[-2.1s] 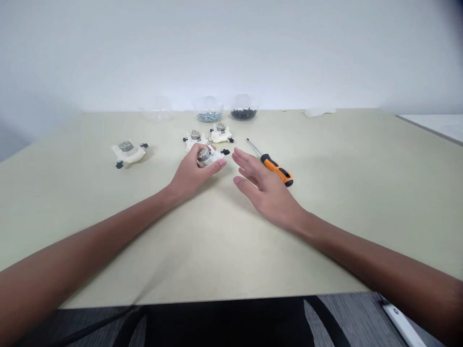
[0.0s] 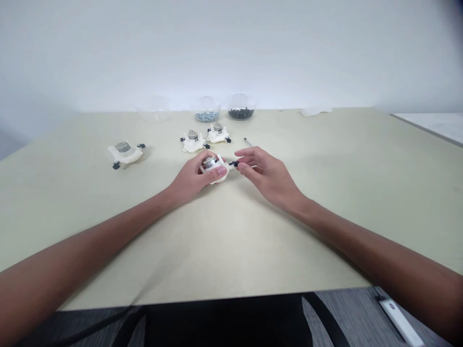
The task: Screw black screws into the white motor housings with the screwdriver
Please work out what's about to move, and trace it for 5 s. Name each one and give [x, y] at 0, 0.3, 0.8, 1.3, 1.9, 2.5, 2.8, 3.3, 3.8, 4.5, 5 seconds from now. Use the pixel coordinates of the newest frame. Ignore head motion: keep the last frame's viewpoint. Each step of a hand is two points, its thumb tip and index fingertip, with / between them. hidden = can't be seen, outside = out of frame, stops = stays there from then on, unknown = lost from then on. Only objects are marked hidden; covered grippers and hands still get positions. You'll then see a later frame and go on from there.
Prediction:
white motor housing: [216, 168] [215, 168] [218, 173] [218, 175] stops
orange and black screwdriver: [267, 161] [267, 161] [267, 162] [330, 94] [254, 104] [252, 105] [238, 104] [266, 115] [258, 116] [259, 117] [262, 119]
left hand: [227, 167]/[223, 165] [229, 170]/[223, 164] [231, 185]/[226, 161] [228, 185]/[225, 164] [230, 189]/[229, 166] [230, 189]/[228, 166] [230, 190]/[230, 167] [230, 190]/[232, 167] [234, 190]/[233, 167] stops
right hand: [241, 165]/[236, 157] [241, 165]/[236, 158] [270, 183]/[282, 176] [334, 50]/[338, 66] [260, 33]/[247, 76] [250, 51]/[258, 80] [226, 61]/[228, 89] [287, 111]/[262, 97] [268, 119]/[253, 108] outside/[267, 56] [265, 111]/[263, 99]

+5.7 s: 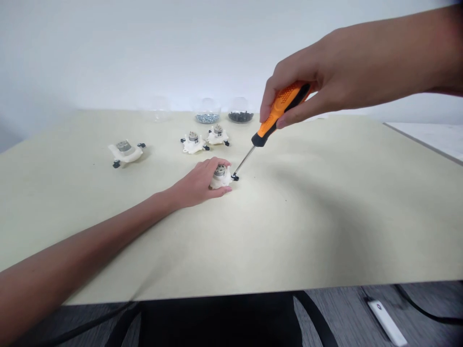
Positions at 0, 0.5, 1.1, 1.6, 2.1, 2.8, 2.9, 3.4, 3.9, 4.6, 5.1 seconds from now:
white motor housing: [220, 175] [221, 176] [221, 175] [217, 172] [219, 173] [219, 173] [220, 173] [220, 173] [216, 169] stops
orange and black screwdriver: [269, 125] [265, 127] [264, 128] [269, 131] [264, 129] [257, 125] [258, 124] [257, 125] [273, 130] [250, 156] [250, 155]
left hand: [231, 189]/[230, 168] [232, 187]/[229, 167] [232, 187]/[229, 167] [229, 181]/[224, 162] [231, 185]/[227, 164] [231, 184]/[228, 164] [231, 184]/[228, 164] [231, 184]/[228, 164] [229, 178]/[223, 160] [225, 165]/[218, 157] [227, 168]/[221, 159]
right hand: [280, 128]/[263, 114] [270, 134]/[269, 114] [264, 132]/[268, 111] [269, 129]/[281, 118] unknown

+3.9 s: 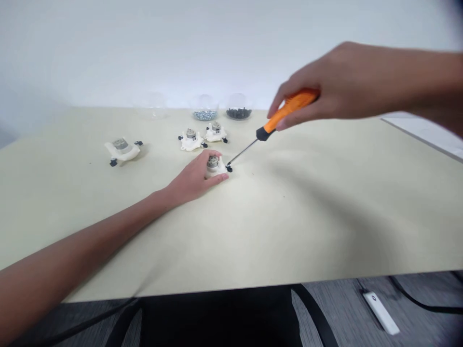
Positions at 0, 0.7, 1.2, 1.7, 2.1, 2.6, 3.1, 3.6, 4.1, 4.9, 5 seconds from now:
orange and black screwdriver: [271, 126] [249, 153] [249, 153] [250, 154] [275, 127] [252, 107] [253, 112] [254, 112] [247, 113] [260, 116] [260, 115]
left hand: [228, 176]/[221, 158] [224, 163]/[216, 155] [225, 166]/[219, 157] [227, 173]/[219, 158] [230, 188]/[227, 166] [229, 188]/[227, 164] [228, 188]/[227, 165] [228, 187]/[226, 165] [228, 188]/[227, 165] [231, 187]/[227, 165] [232, 187]/[227, 164]
right hand: [278, 128]/[276, 112] [245, 157]/[244, 149] [233, 162]/[233, 160] [246, 163]/[247, 153] [286, 118]/[287, 112] [259, 25]/[261, 61] [261, 32]/[251, 78] [263, 39]/[256, 80] [244, 49]/[244, 84] [276, 112]/[267, 86] [272, 111]/[265, 88]

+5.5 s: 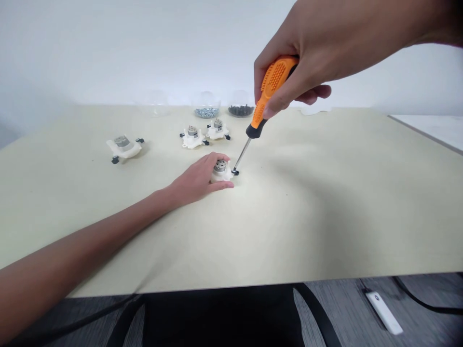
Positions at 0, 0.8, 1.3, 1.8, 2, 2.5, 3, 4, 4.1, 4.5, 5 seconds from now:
white motor housing: [221, 171] [221, 170] [221, 170] [220, 169] [220, 168] [216, 162] [216, 162] [221, 171] stops
orange and black screwdriver: [260, 114] [275, 118] [267, 115] [265, 118] [282, 124] [259, 156] [256, 155] [258, 156] [259, 145] [272, 75] [259, 102]
left hand: [233, 184]/[229, 161] [234, 184]/[228, 161] [234, 184]/[229, 161] [233, 182]/[226, 160] [233, 180]/[225, 160] [227, 164]/[219, 153] [227, 162]/[220, 153] [232, 184]/[228, 162] stops
right hand: [263, 114]/[270, 96] [276, 105]/[279, 100] [276, 110]/[272, 90] [264, 108]/[277, 98] [292, 114]/[293, 113] [261, 161]/[261, 155] [233, 161]/[231, 159] [273, 163]/[271, 157] [276, 148]/[275, 143] [307, 24]/[307, 29] [281, 28]/[280, 58]

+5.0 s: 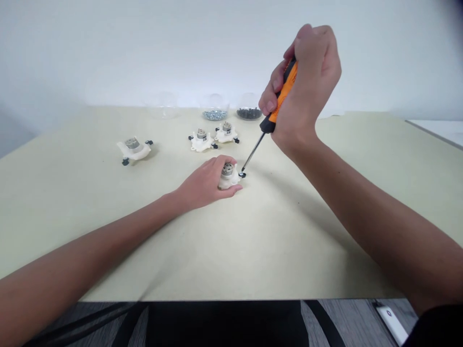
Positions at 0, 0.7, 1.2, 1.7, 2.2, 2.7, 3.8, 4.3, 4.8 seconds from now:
white motor housing: [229, 175] [228, 176] [230, 177] [230, 177] [229, 175] [230, 176] [229, 174] [223, 165] [223, 167]
orange and black screwdriver: [276, 108] [272, 111] [263, 111] [269, 114] [274, 116] hidden [276, 120] [286, 147] [261, 156]
left hand: [241, 188]/[236, 165] [241, 188]/[236, 166] [240, 189]/[237, 167] [240, 190]/[237, 167] [241, 188]/[236, 167] [242, 188]/[235, 167] [243, 187]/[234, 165] [235, 165]/[226, 155] [232, 160]/[226, 157]
right hand: [305, 32]/[301, 63] [296, 29]/[267, 54] [270, 53]/[263, 76] unknown

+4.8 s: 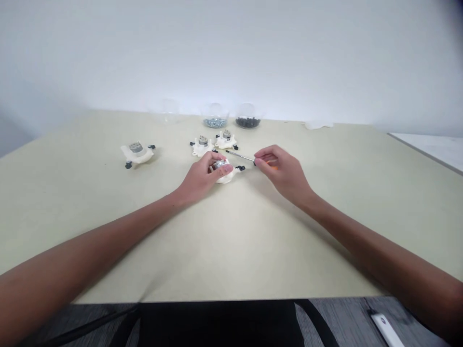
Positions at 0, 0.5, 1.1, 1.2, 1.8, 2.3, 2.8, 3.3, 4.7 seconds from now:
white motor housing: [224, 172] [225, 172] [225, 173] [226, 174] [235, 177] [244, 174] [244, 174] [245, 173] [235, 183]
left hand: [233, 165]/[226, 162] [233, 168]/[227, 163] [237, 179]/[231, 163] [238, 185]/[233, 164] [220, 178]/[227, 165] [227, 178]/[232, 165] [226, 173]/[226, 168] [225, 174]/[226, 169] [229, 184]/[236, 170]
right hand: [257, 160]/[257, 158] [242, 170]/[239, 167] [243, 171]/[238, 167] [244, 173]/[239, 168] [248, 175]/[244, 162] [238, 182]/[240, 161] [241, 181]/[243, 161] [241, 182]/[242, 161] [238, 194]/[231, 172]

